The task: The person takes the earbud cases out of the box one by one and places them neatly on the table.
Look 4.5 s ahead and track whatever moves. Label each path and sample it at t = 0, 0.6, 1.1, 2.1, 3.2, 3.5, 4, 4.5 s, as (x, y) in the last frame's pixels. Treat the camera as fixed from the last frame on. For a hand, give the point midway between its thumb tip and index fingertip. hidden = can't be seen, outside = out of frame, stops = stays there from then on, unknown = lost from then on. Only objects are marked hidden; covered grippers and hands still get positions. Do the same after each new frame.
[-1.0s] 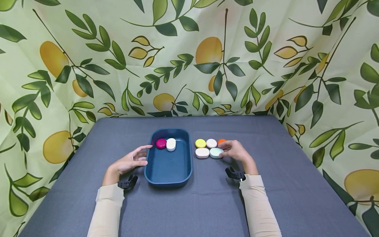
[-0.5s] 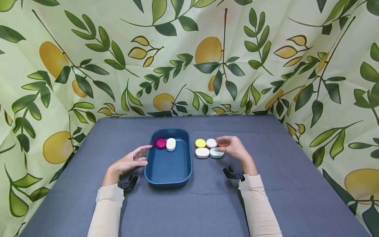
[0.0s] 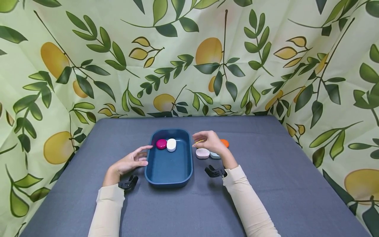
white oval earbud case: (171, 145) (171, 145) (171, 145) (165, 154) (166, 147) (175, 145) (197, 143) (215, 145)
right hand: (194, 143) (170, 142) (168, 144) (166, 154) (168, 147) (177, 145) (200, 143) (219, 145)

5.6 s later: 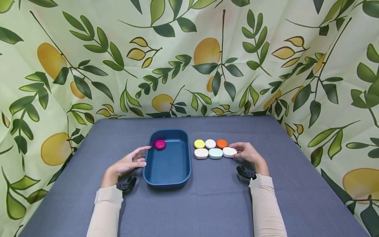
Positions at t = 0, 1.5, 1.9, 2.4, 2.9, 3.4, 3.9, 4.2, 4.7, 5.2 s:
right hand: (233, 153) (207, 145) (191, 144) (173, 141) (161, 140) (159, 145) stops

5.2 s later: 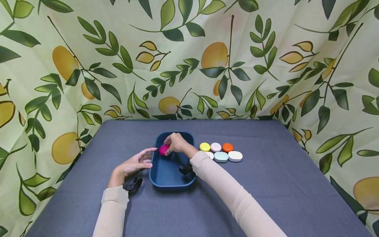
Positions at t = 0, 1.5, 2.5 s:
magenta round earbud case: (165, 150) (189, 152) (206, 167)
right hand: (165, 150) (190, 153) (209, 168)

